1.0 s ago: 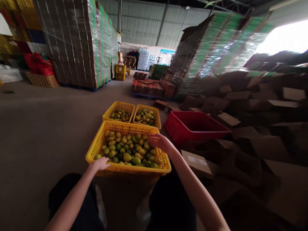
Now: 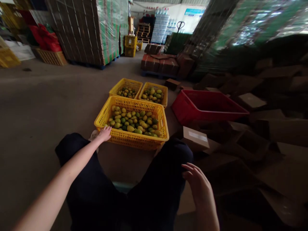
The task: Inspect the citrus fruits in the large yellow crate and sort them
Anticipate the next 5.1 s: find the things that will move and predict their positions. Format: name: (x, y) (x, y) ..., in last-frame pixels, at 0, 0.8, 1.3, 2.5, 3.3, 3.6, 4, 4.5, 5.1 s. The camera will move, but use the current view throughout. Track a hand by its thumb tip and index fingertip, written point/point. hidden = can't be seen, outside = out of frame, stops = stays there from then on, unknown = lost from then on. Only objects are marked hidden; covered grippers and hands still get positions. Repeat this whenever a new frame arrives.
yellow-green lemon: hidden hidden (128, 123) (103, 120) (129, 111) (133, 108) (139, 103) (139, 105) (136, 107)
large green and yellow lemon: hidden hidden hidden hidden (153, 107) (148, 107) (149, 105) (150, 107) (146, 108)
left hand: (110, 134)/(112, 127) (117, 135)/(118, 131) (118, 122)/(120, 122) (98, 118)/(104, 118) (127, 105)/(132, 112) unknown
right hand: (194, 168)/(190, 165) (135, 127)/(136, 125) (128, 120)/(128, 120) (118, 122)/(122, 120) (160, 101)/(152, 106) (146, 105)/(147, 105) (143, 109)/(149, 101) (143, 111)/(149, 103) (150, 101)/(142, 109)

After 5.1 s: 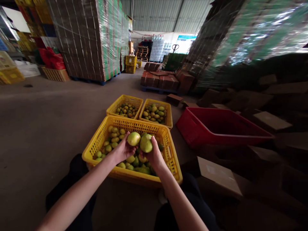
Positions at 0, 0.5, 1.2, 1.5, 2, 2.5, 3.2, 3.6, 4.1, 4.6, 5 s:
yellow-green lemon: (133, 139) (135, 138) (136, 140) (136, 143) (134, 134) (132, 135) (132, 135) (131, 136) (131, 139) (130, 134) (128, 135)
large green and yellow lemon: (146, 143) (147, 141) (150, 139) (150, 139) (148, 139) (146, 138) (146, 137) (144, 137) (144, 139) (143, 138) (141, 138)
left hand: (130, 132)/(137, 141) (131, 132)/(136, 139) (136, 150)/(133, 138) (135, 151)/(132, 140) (128, 135)/(129, 131) (131, 136)/(132, 135) (129, 134)/(131, 134) (130, 134)/(130, 136) (134, 137)/(132, 138) (126, 131)/(128, 132) (124, 131)/(128, 133)
right hand: (152, 135)/(141, 143) (151, 133)/(143, 139) (143, 146)/(153, 134) (143, 147)/(152, 134) (147, 144)/(149, 135) (148, 140)/(147, 137) (150, 140)/(148, 137) (150, 140)/(149, 136) (149, 140)/(145, 138) (148, 140)/(147, 137) (147, 139)/(146, 135)

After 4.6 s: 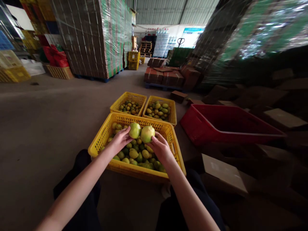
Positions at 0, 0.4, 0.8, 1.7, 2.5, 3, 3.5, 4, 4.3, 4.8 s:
yellow-green lemon: (135, 130) (133, 131) (134, 134) (135, 133) (134, 136) (129, 136) (132, 138) (128, 134) stops
large green and yellow lemon: (147, 134) (146, 134) (146, 137) (147, 136) (147, 139) (151, 144) (151, 143) (146, 138) stops
left hand: (131, 127)/(133, 128) (129, 127)/(132, 129) (138, 132)/(134, 133) (137, 133)/(136, 131) (131, 131)/(134, 130) (129, 126)/(134, 129) (133, 129)/(135, 133) (125, 127)/(131, 126) stops

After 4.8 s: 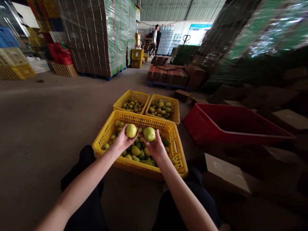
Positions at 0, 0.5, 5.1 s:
large green and yellow lemon: (149, 134) (155, 142) hidden
left hand: (127, 124)/(134, 124) (127, 125)/(130, 124) (108, 157)/(108, 154)
right hand: (154, 128)/(150, 127) (158, 132)/(151, 133) (144, 165)/(135, 159)

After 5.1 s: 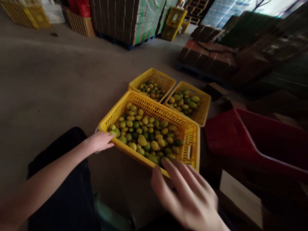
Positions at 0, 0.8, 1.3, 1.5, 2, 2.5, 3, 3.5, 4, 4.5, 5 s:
dark green lemon: hidden (136, 120) (133, 130) (123, 120) (116, 111) (156, 137) (164, 149) (164, 149) (148, 141) (157, 138) (158, 136)
ridged yellow lemon: (142, 141) (142, 141) (142, 141) (142, 141) (141, 138) (188, 149) (184, 160) (187, 159) (166, 150) (180, 147) (179, 145)
left hand: (113, 143)/(114, 139) (124, 136)/(126, 132) (129, 120)/(136, 120) (120, 113)/(127, 112) (111, 105)/(120, 105) (159, 137)/(159, 128) (167, 163)/(169, 140) (165, 164)/(171, 144) (149, 130)/(154, 140) (159, 146)/(153, 126) (154, 137)/(153, 126)
right hand: (158, 177)/(149, 168) (133, 119)/(135, 118) (142, 124)/(143, 112) (147, 127)/(147, 125) (143, 141)/(140, 136) (177, 154)/(190, 140) (171, 160)/(184, 152) (172, 158)/(204, 159) (174, 140)/(162, 143) (173, 150)/(186, 142) (178, 153)/(182, 138)

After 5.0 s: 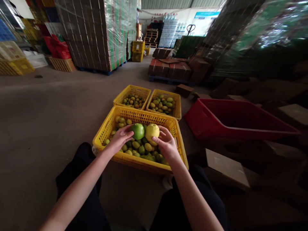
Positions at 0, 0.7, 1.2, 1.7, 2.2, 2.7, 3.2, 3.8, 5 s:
dark green lemon: (138, 132) (132, 135) (134, 137) (127, 135) (147, 130) (149, 132) (147, 135) (146, 135) (146, 131)
ridged yellow lemon: (152, 133) (145, 134) (143, 128) (128, 124) (127, 125) (133, 131) (132, 133) (128, 132) (125, 129)
left hand: (134, 132)/(134, 126) (132, 127)/(135, 127) (133, 130)/(136, 128) (126, 123)/(132, 126) (134, 133)/(126, 120) (139, 140)/(135, 124) (133, 128)/(133, 129) (125, 123)/(130, 126) (121, 123)/(124, 116)
right hand: (152, 137)/(155, 128) (151, 133)/(147, 126) (142, 132)/(139, 126) (124, 140)/(125, 128) (142, 136)/(150, 125) (144, 139)/(152, 127) (150, 133)/(149, 129) (148, 128)/(145, 129) (152, 125)/(149, 122)

